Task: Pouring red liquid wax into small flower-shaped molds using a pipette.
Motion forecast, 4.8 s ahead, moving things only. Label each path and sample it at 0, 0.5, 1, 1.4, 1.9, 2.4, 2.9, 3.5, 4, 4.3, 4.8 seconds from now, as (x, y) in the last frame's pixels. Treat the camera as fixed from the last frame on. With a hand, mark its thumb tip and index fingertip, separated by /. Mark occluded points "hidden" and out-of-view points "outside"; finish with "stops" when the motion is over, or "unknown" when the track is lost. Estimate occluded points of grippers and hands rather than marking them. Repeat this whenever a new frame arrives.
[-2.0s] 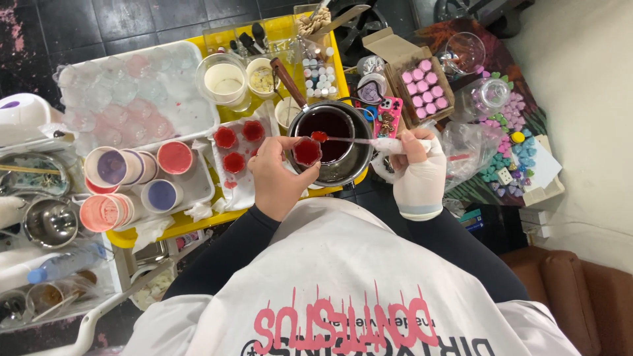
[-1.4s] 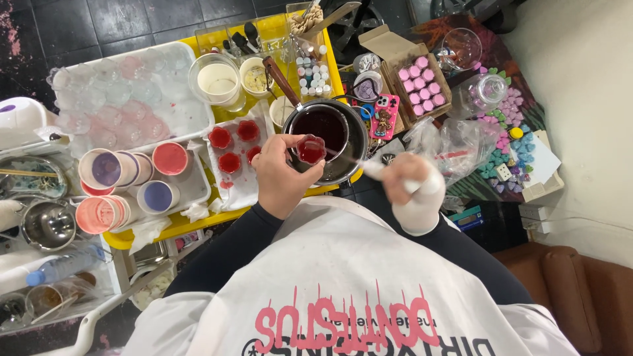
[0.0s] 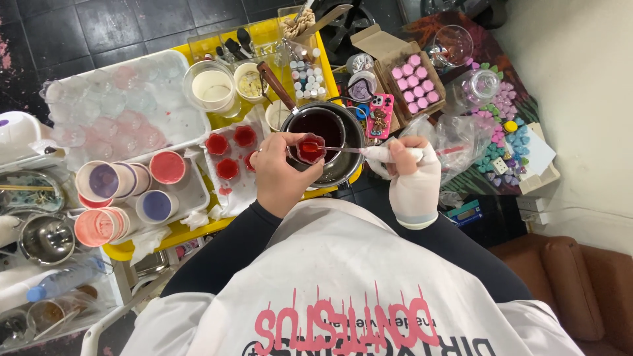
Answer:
small flower-shaped mold with red wax: (311, 149) (310, 152) (282, 163) (297, 157) (324, 146) (302, 150) (285, 158) (315, 149) (319, 148) (304, 152) (300, 163)
small metal spoon with white handle: (364, 151) (379, 153) (348, 134) (360, 131) (373, 164) (383, 131) (350, 134) (374, 141) (366, 174) (383, 136) (347, 141)
left hand: (320, 163)/(302, 141) (320, 167)/(303, 145) (293, 173)/(271, 157) (307, 172)/(289, 151) (334, 162)/(317, 139) (312, 164)/(293, 143) (297, 171)/(274, 152) (325, 165)/(305, 142) (328, 162)/(309, 141) (315, 166)/(297, 146) (312, 176)/(291, 155)
right hand: (399, 146)/(399, 146) (405, 161)/(409, 163) (367, 124)/(367, 125) (395, 123)/(395, 126) (398, 171)/(406, 175) (416, 130)/(417, 132) (374, 127)/(376, 125) (412, 133)/(413, 135) (382, 185)/(391, 192) (414, 137)/(416, 138) (374, 133)/(376, 134)

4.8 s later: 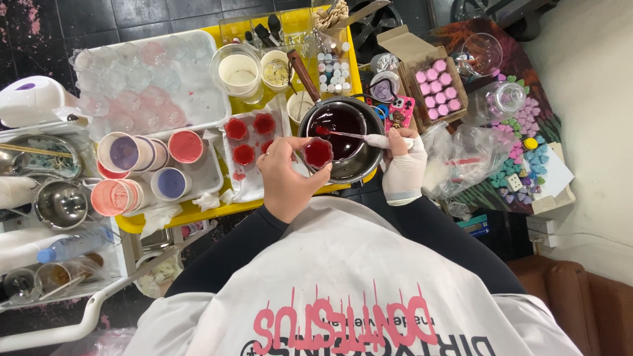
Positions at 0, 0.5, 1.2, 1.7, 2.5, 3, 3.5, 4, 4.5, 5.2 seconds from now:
small flower-shaped mold with red wax: (318, 153) (334, 146) (333, 141) (313, 145) (336, 145) (337, 141) (310, 148) (305, 155) (341, 144) (326, 150)
small metal spoon with white handle: (366, 137) (390, 146) (393, 153) (371, 136) (392, 150) (393, 163) (373, 134) (373, 132) (393, 154) (398, 137)
left hand: (328, 167)/(310, 145) (342, 162)/(325, 139) (342, 155)/(325, 131) (324, 159)/(306, 136) (345, 159)/(329, 135) (346, 157)/(330, 132) (323, 162)/(302, 140) (318, 169)/(297, 147) (348, 160)/(331, 135) (336, 166)/(319, 143)
right hand: (394, 132)/(396, 133) (430, 144)/(432, 145) (429, 158)/(430, 162) (386, 130)/(387, 130) (430, 149)/(431, 151) (416, 175)/(426, 177) (392, 130)/(394, 132) (405, 126)/(407, 130) (429, 153)/(433, 155) (421, 138)/(424, 142)

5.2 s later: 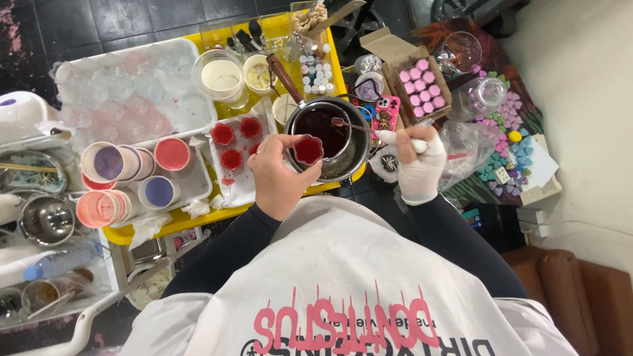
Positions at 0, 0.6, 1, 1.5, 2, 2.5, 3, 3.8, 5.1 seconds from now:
small flower-shaped mold with red wax: (308, 149) (291, 154) (317, 144) (324, 140) (299, 146) (288, 153) (318, 148) (308, 153) (324, 145)
small metal spoon with white handle: (379, 133) (355, 131) (375, 133) (369, 167) (367, 133) (353, 135) (375, 149) (376, 136) (373, 166)
left hand: (319, 165)/(300, 143) (304, 168)/(282, 147) (325, 159)/(307, 136) (334, 154)/(314, 132) (310, 158)/(291, 138) (300, 165)/(277, 143) (326, 163)/(309, 140) (318, 166)/(301, 144) (333, 160)/(314, 137)
right hand: (401, 134)/(404, 137) (385, 124)/(388, 125) (413, 126)/(417, 128) (382, 176)/(390, 183) (386, 132)/(388, 135) (383, 129)/(383, 131) (412, 142)/(416, 142) (398, 139)/(400, 140) (392, 171)/(398, 176)

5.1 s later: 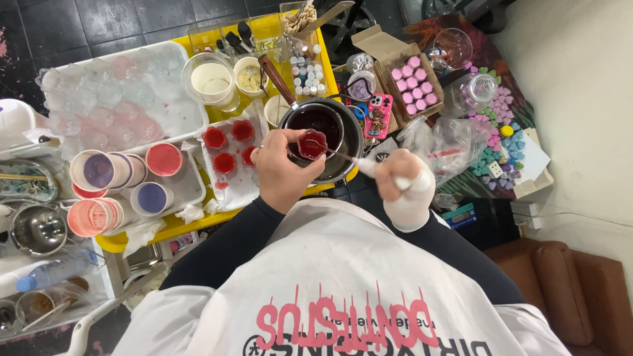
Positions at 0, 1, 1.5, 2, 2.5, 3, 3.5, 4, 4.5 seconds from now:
small flower-shaped mold with red wax: (312, 144) (280, 153) (300, 151) (329, 148) (312, 151) (293, 155) (310, 157) (328, 148) (310, 149)
small metal spoon with white handle: (360, 163) (345, 133) (364, 126) (378, 165) (382, 141) (352, 139) (371, 137) (374, 173) (387, 134)
left hand: (322, 159)/(302, 137) (293, 166)/(269, 146) (309, 166)/(291, 146) (337, 163)/(319, 141) (322, 166)/(305, 144) (303, 169)/(283, 148) (319, 173)/(301, 149) (337, 164)/(319, 140) (320, 164)/(302, 141)
right hand: (379, 168)/(385, 173) (364, 125)/(367, 125) (398, 119)/(401, 122) (400, 173)/(410, 180) (421, 140)/(423, 140) (374, 130)/(374, 130) (408, 131)/(411, 136) (395, 185)/(405, 193) (419, 135)/(420, 138)

